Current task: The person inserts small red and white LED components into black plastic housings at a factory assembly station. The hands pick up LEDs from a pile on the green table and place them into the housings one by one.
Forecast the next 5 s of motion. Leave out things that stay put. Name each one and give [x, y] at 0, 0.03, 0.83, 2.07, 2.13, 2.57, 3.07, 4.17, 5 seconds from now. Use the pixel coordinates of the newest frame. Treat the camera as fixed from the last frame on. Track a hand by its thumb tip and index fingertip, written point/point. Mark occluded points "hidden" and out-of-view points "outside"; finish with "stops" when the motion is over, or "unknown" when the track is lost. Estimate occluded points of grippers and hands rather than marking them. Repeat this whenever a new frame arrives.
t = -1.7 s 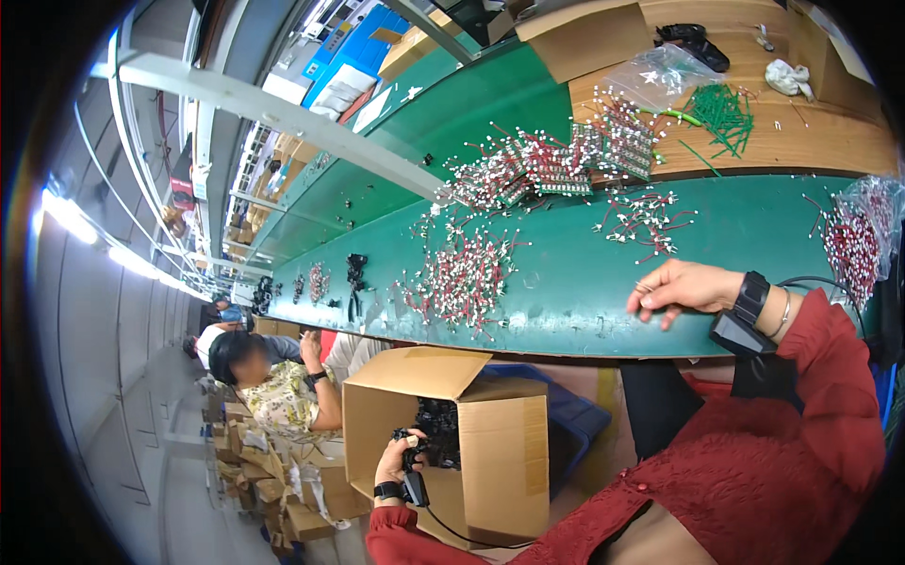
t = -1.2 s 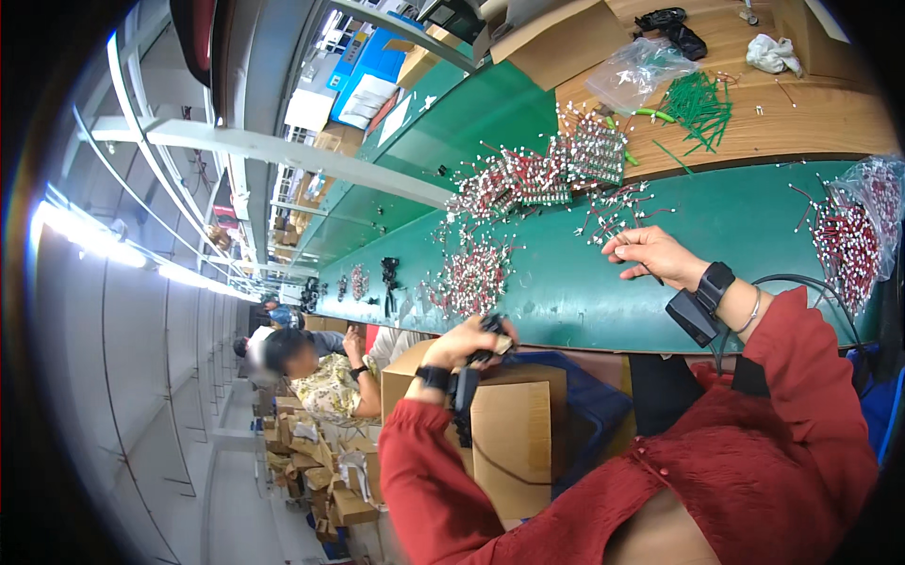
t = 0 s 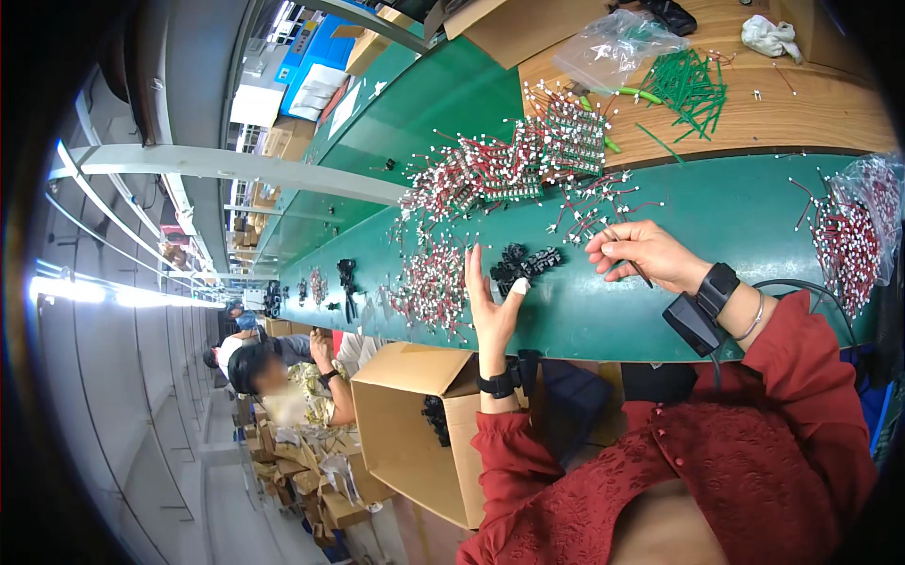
metal tweezers: [633, 266] [633, 266] [637, 269] [646, 214] [662, 194] [648, 227] [639, 238] [654, 227] [651, 252]
stack of black plastic housings: [542, 261] [542, 261] [553, 272] [598, 283] [599, 283] [585, 272] [619, 277] [638, 274] [619, 281]
LED component with red wire: hidden hidden hidden hidden hidden hidden [631, 240] [645, 220] hidden
left hand: [530, 285]/[482, 247] [529, 287]/[480, 251] [556, 290]/[532, 248] [604, 295]/[592, 261] [607, 294]/[596, 263] [595, 279]/[580, 251] [605, 282]/[612, 249] [644, 278]/[626, 234] [604, 283]/[614, 253]
right hand: [603, 247]/[591, 252] [603, 247]/[591, 252] [598, 253]/[587, 255] [637, 238]/[630, 217] [652, 212]/[647, 196] [643, 235]/[644, 227] [651, 247]/[649, 230] [634, 244]/[631, 244] [628, 267]/[621, 262]

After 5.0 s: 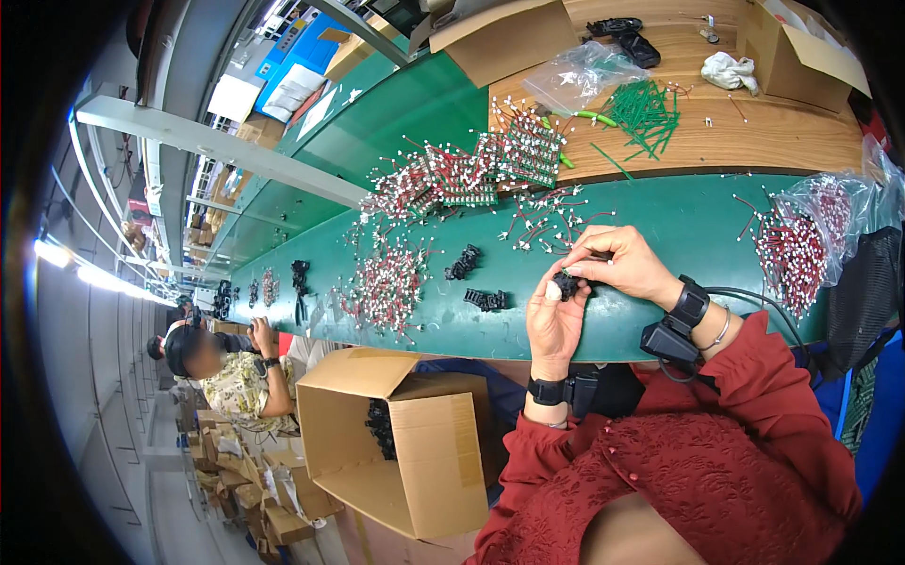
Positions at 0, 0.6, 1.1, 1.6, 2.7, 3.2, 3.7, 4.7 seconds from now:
metal tweezers: [597, 256] [594, 265] [591, 276] [594, 271] [596, 270] [583, 264] [624, 244] [615, 263]
single black plastic housing: hidden hidden hidden hidden [563, 269] [566, 263] [569, 267] [591, 280]
LED component with red wire: hidden hidden hidden hidden [579, 276] [589, 289] [584, 283] [617, 300]
left hand: [551, 286]/[561, 260] [552, 284]/[564, 260] [553, 285]/[562, 262] [553, 283]/[562, 260] [552, 273]/[569, 260] [562, 275]/[560, 256] [560, 275]/[561, 257] [588, 289]/[584, 272]
right hand: [574, 269]/[568, 265] [575, 278]/[576, 271] [579, 283]/[581, 278] [573, 274]/[571, 274] [578, 272]/[573, 265] [584, 280]/[582, 274] [614, 261]/[604, 250] [601, 278]/[601, 271]

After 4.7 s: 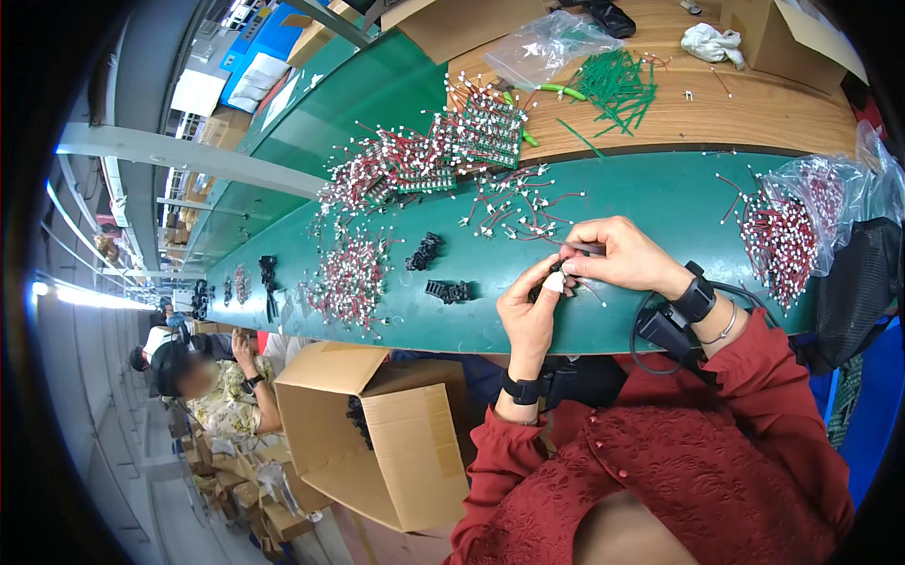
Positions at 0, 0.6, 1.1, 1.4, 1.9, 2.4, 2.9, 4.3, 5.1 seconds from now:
metal tweezers: [585, 249] [585, 268] [571, 251] [564, 262] [561, 267] [567, 260] [575, 261] [570, 278] [573, 271]
single black plastic housing: [560, 267] [567, 280] [562, 271] [560, 270] [563, 273] [569, 272] [562, 266] [567, 285] [564, 288]
left hand: [557, 277]/[552, 258] [565, 286]/[559, 270] [554, 282]/[548, 266] [553, 281]/[546, 264] [554, 282]/[547, 267] [560, 286]/[553, 268] [552, 277]/[552, 260] [563, 304]/[558, 280] [558, 298]/[558, 280]
right hand: [569, 266]/[570, 258] [584, 278]/[584, 270] [583, 263]/[573, 241] [590, 267]/[577, 251] [594, 269]/[578, 257] [585, 266]/[577, 256] [575, 272]/[574, 258] [593, 279]/[573, 268] [593, 275]/[579, 265]

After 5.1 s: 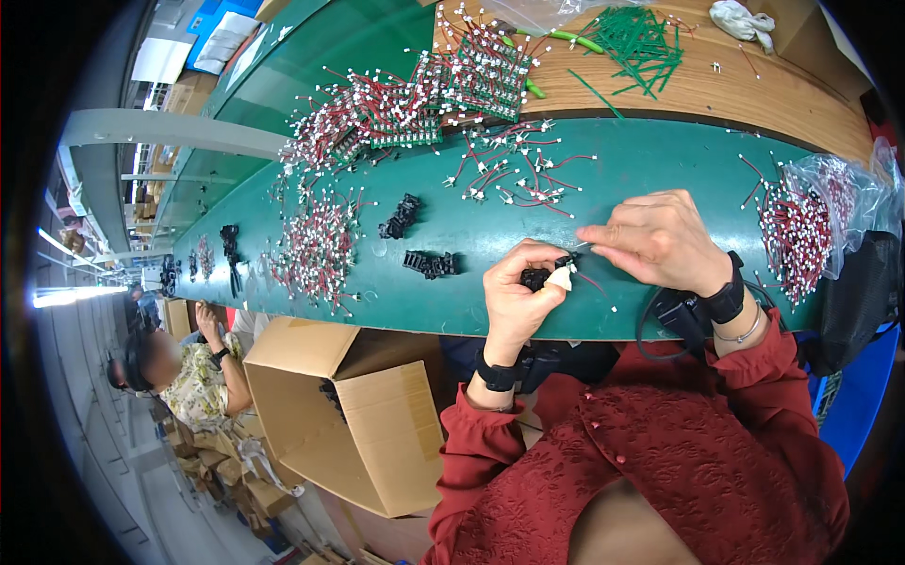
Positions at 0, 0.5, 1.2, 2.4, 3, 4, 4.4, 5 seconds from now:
metal tweezers: [581, 246] [575, 259] [571, 261] [576, 207] [578, 209] [582, 219] [582, 220] [590, 226]
single black plastic housing: [566, 263] [570, 265] [567, 266] [565, 236] [546, 234] [545, 241] [550, 252] [555, 266]
LED component with red wire: [595, 285] [596, 292] [588, 295] [601, 238] [559, 232] [558, 244] [564, 255] [569, 265]
left hand: [557, 274]/[559, 254] [563, 283]/[564, 259] [557, 274]/[559, 259] [564, 255]/[556, 224] [550, 250]/[539, 223] [549, 255]/[535, 234] [551, 265]/[543, 242] [554, 275]/[544, 253]
right hand: [603, 252]/[588, 239] [598, 263]/[582, 248] [591, 264]/[578, 253] [578, 225]/[576, 233] [563, 229]/[562, 224] [566, 238]/[571, 245] [573, 249]/[583, 253] [576, 257]/[583, 264]

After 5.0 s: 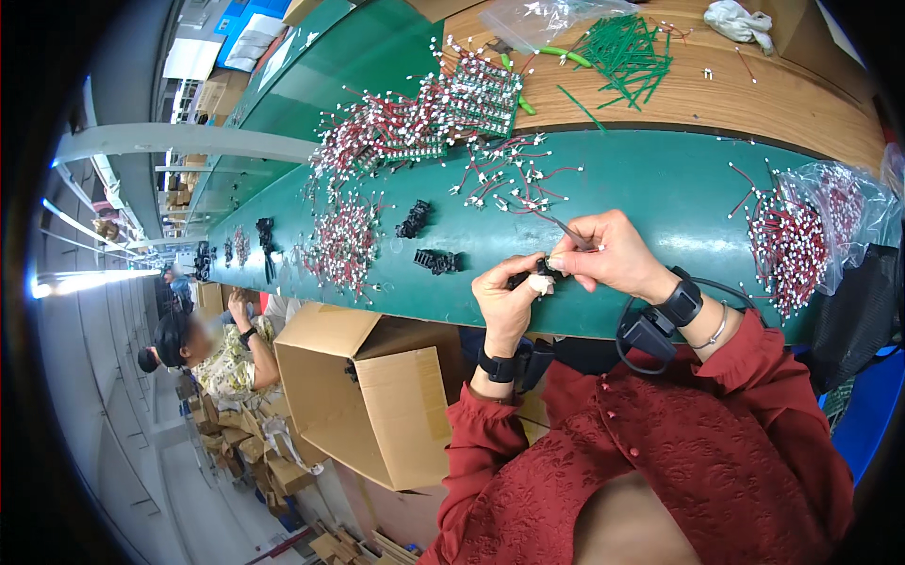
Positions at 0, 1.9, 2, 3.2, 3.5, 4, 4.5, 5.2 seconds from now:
metal tweezers: [573, 233] [557, 231] [557, 232] [555, 252] [552, 253] [554, 248] [555, 245] [570, 224]
single black plastic housing: [546, 267] [551, 250] [551, 250] [557, 259] [554, 259] [546, 240] [544, 240] [527, 241]
LED component with red wire: [556, 267] [564, 276] [564, 276] [568, 283] [566, 283] [551, 271] [560, 264] [546, 261]
left hand: [545, 276]/[536, 255] [540, 256]/[538, 242] [540, 256]/[538, 241] [545, 263]/[542, 252] [544, 261]/[542, 251] [533, 245]/[535, 227] [536, 249]/[535, 235] [523, 252]/[520, 231]
right hand: [558, 261]/[565, 267] [574, 241]/[565, 227] [574, 241]/[564, 228] [576, 258]/[565, 247] [576, 256]/[566, 249] [578, 251]/[571, 245] [580, 248]/[569, 240] [569, 232]/[570, 220]

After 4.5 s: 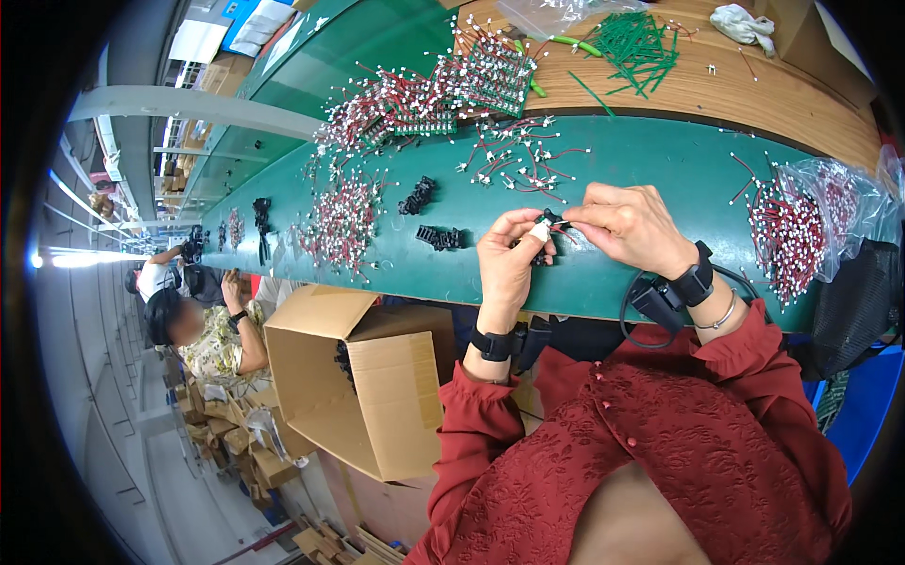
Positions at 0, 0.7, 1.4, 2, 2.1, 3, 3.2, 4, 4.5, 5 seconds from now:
metal tweezers: [561, 223] [576, 204] [590, 183] [570, 193] [570, 194] [594, 190] [603, 175] [609, 181] [584, 220] [566, 236]
stack of black plastic housings: [539, 254] [532, 247] [526, 241] [536, 244] [536, 244] [549, 245] [554, 234] [568, 260] [539, 259] [526, 256]
single black plastic housing: [550, 219] [532, 221] hidden hidden hidden hidden hidden [528, 219] stops
LED component with red wire: hidden [550, 194] [572, 170] [575, 174] [575, 175] [567, 191] [571, 185] [570, 191] [555, 238] [539, 240]
left hand: [541, 228]/[540, 214] [527, 232]/[524, 211] [548, 213]/[534, 192] [531, 206]/[531, 194] [532, 208]/[532, 200] [538, 213]/[559, 203] [528, 214]/[561, 204] [558, 275]/[562, 238] [547, 265]/[533, 237] [530, 270]/[521, 230]
right hand: [586, 227]/[575, 218] [575, 212]/[576, 201] [587, 167]/[590, 177] [583, 181]/[584, 192] [582, 181]/[584, 191] [570, 198]/[565, 193] [582, 181]/[573, 174] [581, 191]/[572, 188] [562, 238]/[555, 231] [544, 251]/[540, 239]

